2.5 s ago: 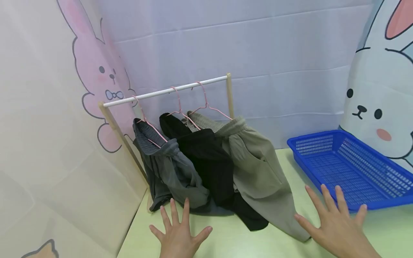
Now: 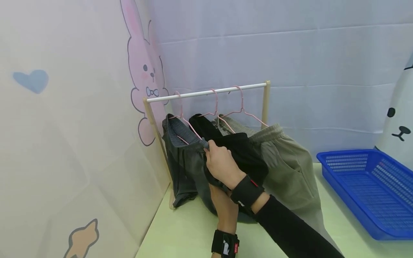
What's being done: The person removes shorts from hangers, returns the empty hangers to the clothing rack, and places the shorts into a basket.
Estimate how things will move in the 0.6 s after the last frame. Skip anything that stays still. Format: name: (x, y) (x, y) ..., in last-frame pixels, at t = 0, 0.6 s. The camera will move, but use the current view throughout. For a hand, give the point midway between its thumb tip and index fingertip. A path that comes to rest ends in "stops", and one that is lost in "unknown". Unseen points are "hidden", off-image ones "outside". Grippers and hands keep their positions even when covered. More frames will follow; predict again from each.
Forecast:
dark gray shorts: (190, 165) (202, 165)
pink wire hanger: (186, 129) (194, 122)
left hand: (222, 179) (236, 178)
right hand: (205, 151) (224, 147)

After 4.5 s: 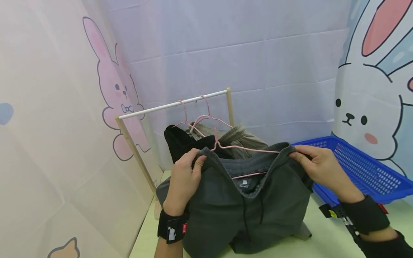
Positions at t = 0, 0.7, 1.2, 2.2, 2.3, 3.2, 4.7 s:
dark gray shorts: (242, 206) (241, 209) (244, 208) (244, 210) (244, 211) (228, 220) (231, 221)
pink wire hanger: (225, 156) (222, 158) (221, 160) (221, 158) (223, 159) (230, 166) (236, 161)
left hand: (204, 157) (205, 158) (202, 160) (202, 161) (203, 162) (211, 165) (204, 165)
right hand: (289, 154) (292, 160) (305, 169) (308, 181) (308, 183) (305, 143) (299, 163)

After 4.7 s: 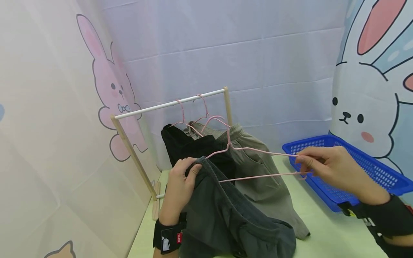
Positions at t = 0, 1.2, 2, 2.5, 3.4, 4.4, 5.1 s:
dark gray shorts: (229, 221) (229, 224) (231, 227) (229, 228) (219, 228) (221, 233) (225, 235)
pink wire hanger: (234, 161) (296, 145) (199, 116) (173, 124) (159, 142) (163, 145) (165, 148)
left hand: (201, 165) (193, 169) (208, 198) (219, 220) (218, 224) (217, 223) (206, 226)
right hand: (297, 162) (377, 152) (262, 130) (206, 132) (184, 153) (190, 156) (232, 193)

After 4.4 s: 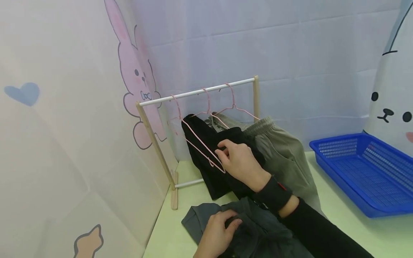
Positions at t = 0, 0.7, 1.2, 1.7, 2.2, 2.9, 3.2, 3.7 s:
dark gray shorts: (247, 231) (250, 233) (250, 233) (255, 234) (252, 233) (256, 230) (276, 220) (358, 161)
left hand: (242, 220) (230, 222) (220, 229) (226, 239) (239, 227) (256, 227) (276, 212) (355, 153)
right hand: (217, 149) (262, 191) (273, 241) (263, 247) (253, 241) (257, 240) (281, 227) (365, 168)

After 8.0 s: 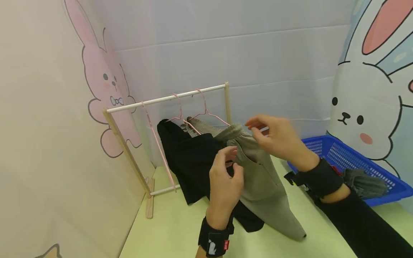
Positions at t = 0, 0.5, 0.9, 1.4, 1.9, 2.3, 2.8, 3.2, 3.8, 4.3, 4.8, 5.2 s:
black shorts: (197, 163) (194, 160) (192, 162) (190, 162) (192, 158) (202, 156) (219, 161) (241, 179) (249, 188) (248, 192) (248, 194) (249, 197)
pink wire hanger: (184, 124) (184, 124) (182, 124) (181, 124) (182, 117) (192, 112) (207, 116) (221, 130) (238, 147) (237, 153) (237, 155) (235, 157)
left hand: (237, 155) (217, 170) (220, 171) (218, 171) (222, 166) (240, 164) (259, 169) (218, 165) (195, 153) (202, 163) (200, 166) (204, 164)
right hand: (249, 128) (214, 139) (211, 147) (211, 148) (217, 139) (233, 136) (259, 135) (275, 144) (287, 151) (286, 156) (289, 158) (288, 159)

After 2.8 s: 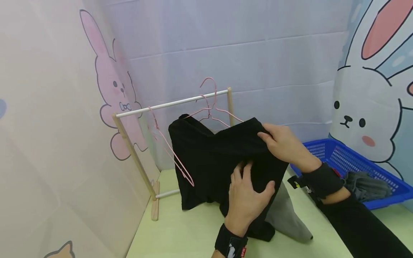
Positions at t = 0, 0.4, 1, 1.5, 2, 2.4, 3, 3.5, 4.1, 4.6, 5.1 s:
black shorts: (223, 161) (244, 179) (252, 188) (251, 191) (251, 194) (252, 197) (251, 200) (255, 198) (257, 197) (259, 196) (258, 199)
pink wire hanger: (211, 119) (224, 132) (241, 148) (240, 154) (240, 156) (238, 158) (237, 162) (239, 161) (240, 162) (241, 162) (241, 157)
left hand: (261, 170) (222, 166) (200, 155) (206, 164) (205, 167) (208, 165) (227, 161) (225, 161) stops
right hand: (260, 137) (276, 145) (288, 152) (288, 157) (291, 159) (290, 160) (287, 162) (305, 165) (317, 178) (316, 185) (313, 192)

